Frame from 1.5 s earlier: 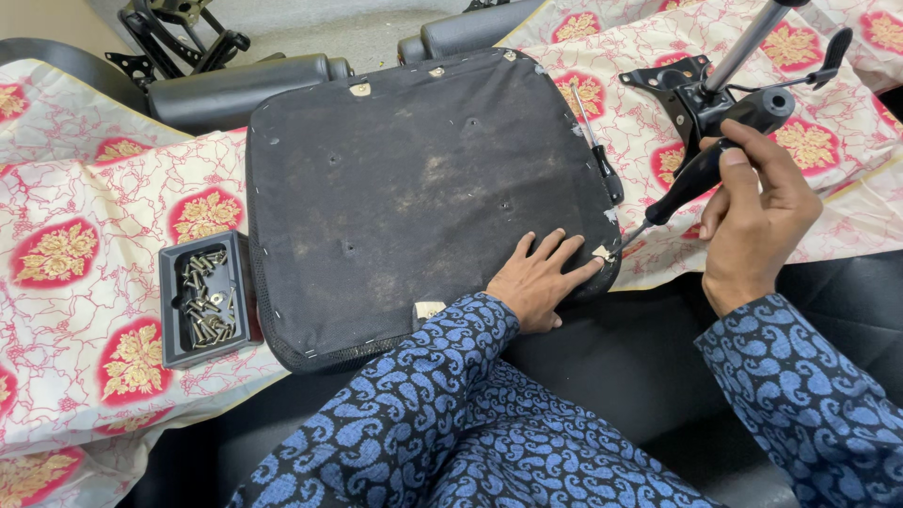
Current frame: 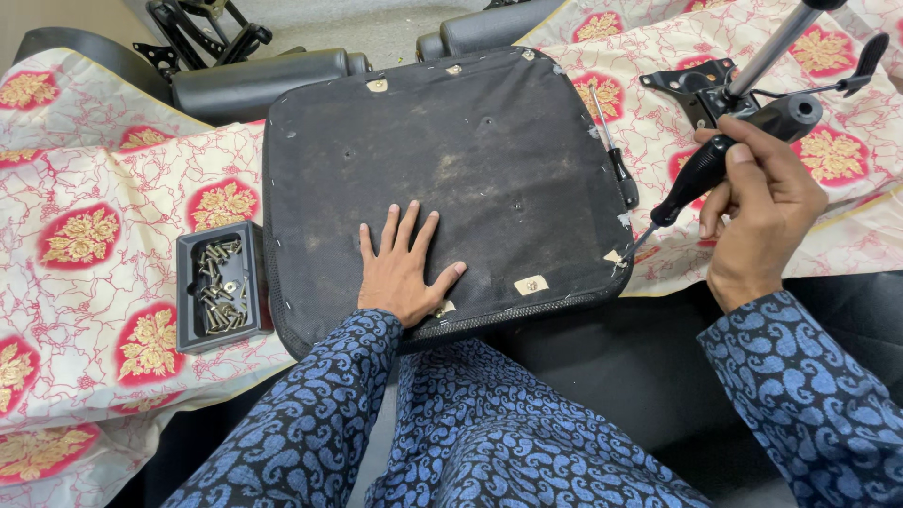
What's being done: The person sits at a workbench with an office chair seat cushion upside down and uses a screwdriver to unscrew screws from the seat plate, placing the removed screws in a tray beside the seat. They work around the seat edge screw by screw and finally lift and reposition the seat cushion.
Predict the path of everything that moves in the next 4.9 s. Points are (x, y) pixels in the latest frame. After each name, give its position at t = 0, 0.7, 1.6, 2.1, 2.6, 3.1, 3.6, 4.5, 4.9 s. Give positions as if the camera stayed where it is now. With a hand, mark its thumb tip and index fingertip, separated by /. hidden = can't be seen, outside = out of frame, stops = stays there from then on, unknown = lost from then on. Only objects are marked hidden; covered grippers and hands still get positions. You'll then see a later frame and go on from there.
large black-handled screwdriver: (679, 196) (675, 200) (692, 200) (697, 194) (689, 193) (692, 195) (691, 199) (690, 192) (685, 190)
left hand: (463, 267)/(433, 213) (462, 267)/(432, 214) (585, 310)/(595, 243) (580, 339)/(626, 270) (574, 341)/(628, 271) (570, 339)/(628, 271) (576, 338)/(627, 270) (570, 325)/(627, 270) (569, 331)/(625, 269)
right hand: (739, 151)/(725, 133) (706, 139)/(726, 127) (743, 139)/(751, 137) (747, 151)/(754, 132) (739, 163)/(743, 136) (738, 144)/(748, 134) (759, 159)/(748, 138) (748, 158)/(736, 139) (728, 148)/(728, 131)

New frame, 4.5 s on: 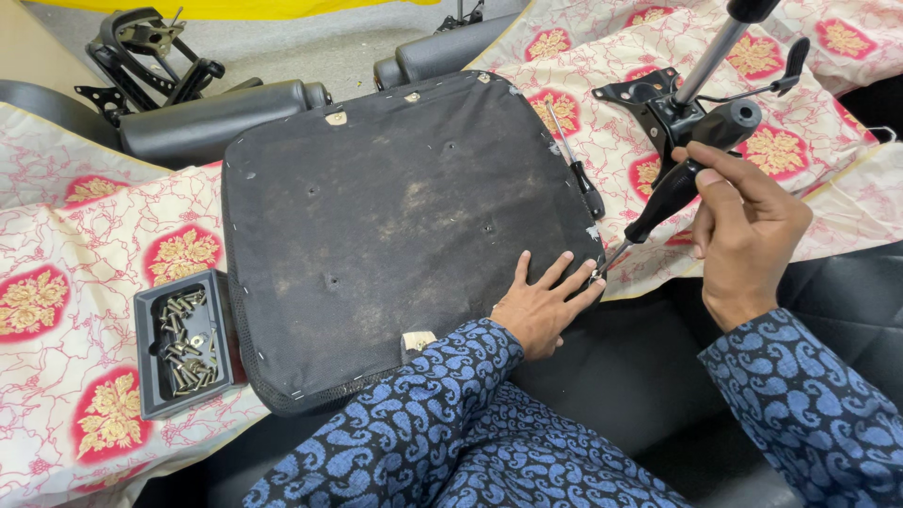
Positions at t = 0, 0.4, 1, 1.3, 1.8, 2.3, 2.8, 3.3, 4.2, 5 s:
right hand: (705, 177)/(692, 159) (686, 169)/(684, 152) (693, 172)/(696, 161) (673, 177)/(699, 164) (670, 165)/(703, 152) (676, 180)/(694, 158) (677, 157)/(691, 148) (679, 172)/(693, 144) (681, 160)/(698, 149) (698, 171)/(695, 146)

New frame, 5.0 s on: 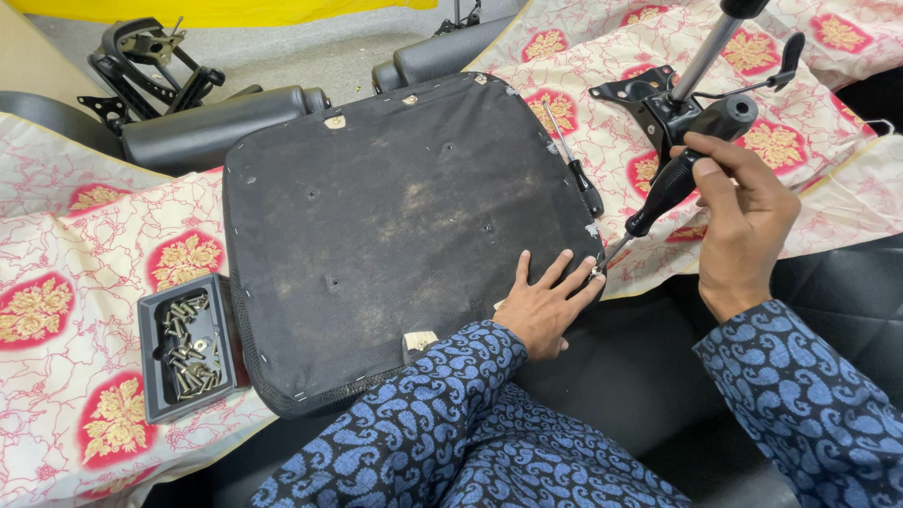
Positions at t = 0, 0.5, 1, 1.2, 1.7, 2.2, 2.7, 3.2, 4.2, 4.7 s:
left hand: (557, 352)/(600, 280) (558, 351)/(602, 277) (558, 351)/(600, 277) (558, 350)/(601, 275) (559, 351)/(601, 276) (559, 349)/(601, 276) (559, 350)/(602, 278) (560, 350)/(602, 278) (590, 280)/(588, 256) (591, 284)/(593, 265)
right hand: (696, 166)/(693, 141) (686, 151)/(694, 137) (677, 162)/(690, 149) (692, 161)/(694, 135) (697, 167)/(690, 145) (692, 161)/(686, 136) (690, 165)/(686, 142) (689, 155)/(684, 141) (695, 159)/(694, 140) (694, 172)/(694, 148)

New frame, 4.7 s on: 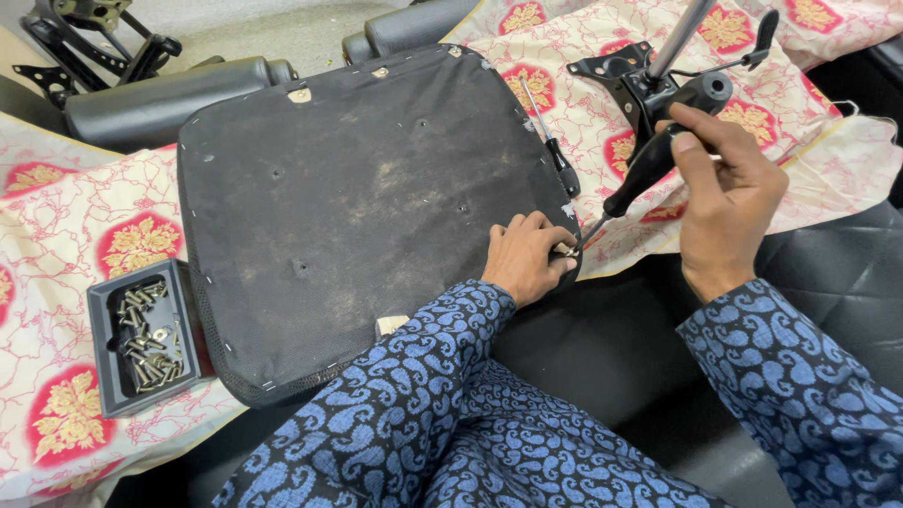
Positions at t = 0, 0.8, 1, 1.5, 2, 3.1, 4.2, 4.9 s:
left hand: (571, 266)/(574, 247) (508, 284)/(481, 221) (509, 284)/(482, 222) (509, 282)/(483, 223) (510, 282)/(494, 231) (579, 259)/(583, 246) (580, 257)/(578, 245) (580, 257)/(574, 248)
right hand: (679, 150)/(680, 124) (652, 136)/(669, 133) (677, 137)/(685, 113) (691, 143)/(699, 123) (682, 146)/(700, 124) (665, 125)/(677, 108) (673, 131)/(686, 101) (688, 128)/(682, 114)

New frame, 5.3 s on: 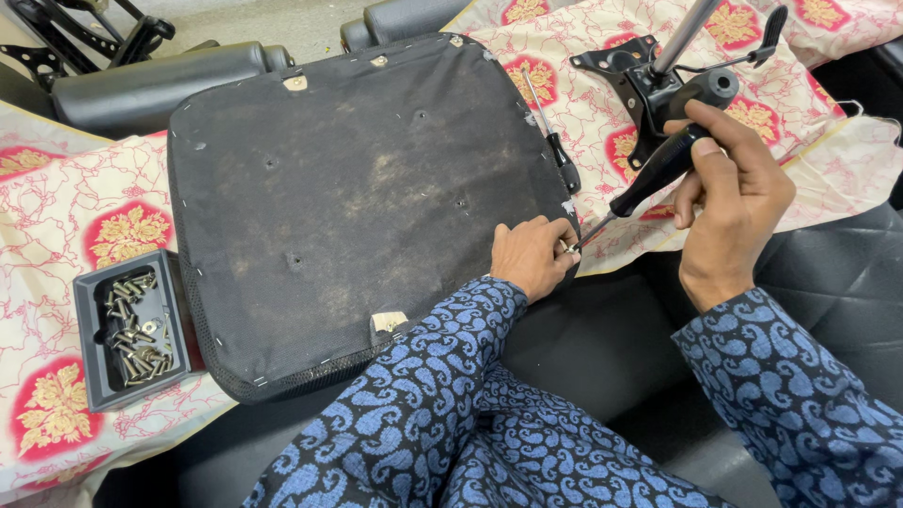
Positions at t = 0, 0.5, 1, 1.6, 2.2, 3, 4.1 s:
large black-handled screwdriver: (639, 188) (637, 187) (635, 186) (636, 187) (632, 185) (614, 156) (602, 161)
right hand: (704, 152)/(694, 121) (700, 144)/(691, 115) (694, 143)/(690, 121) (671, 131)/(688, 116) (664, 143)/(686, 110) (606, 186)/(627, 186) (570, 244)/(579, 240)

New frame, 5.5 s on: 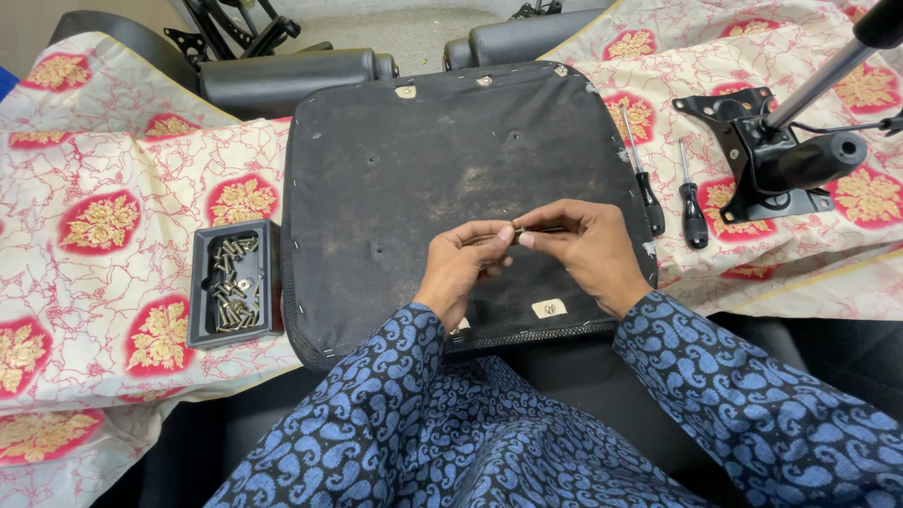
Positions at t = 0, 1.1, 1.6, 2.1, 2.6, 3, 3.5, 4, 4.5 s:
large black-handled screwdriver: (690, 199) (690, 199) (692, 198) (724, 187) (597, 204) (611, 252) (606, 261) (593, 272) (600, 265)
left hand: (509, 232)/(513, 229) (327, 222)/(306, 211) (454, 250)/(416, 208) (449, 249)/(416, 207) (488, 269)/(463, 225) (555, 322)/(555, 289) (554, 321)/(554, 297) (550, 312)/(554, 296) (553, 311)/(554, 298)
right hand: (526, 239)/(523, 223) (549, 242)/(544, 234) (690, 223)/(721, 214) (730, 183)/(730, 201) (637, 153)/(649, 133) (616, 214)/(653, 194) (601, 232)/(634, 207) (585, 253)/(602, 223) (598, 239)/(626, 208)

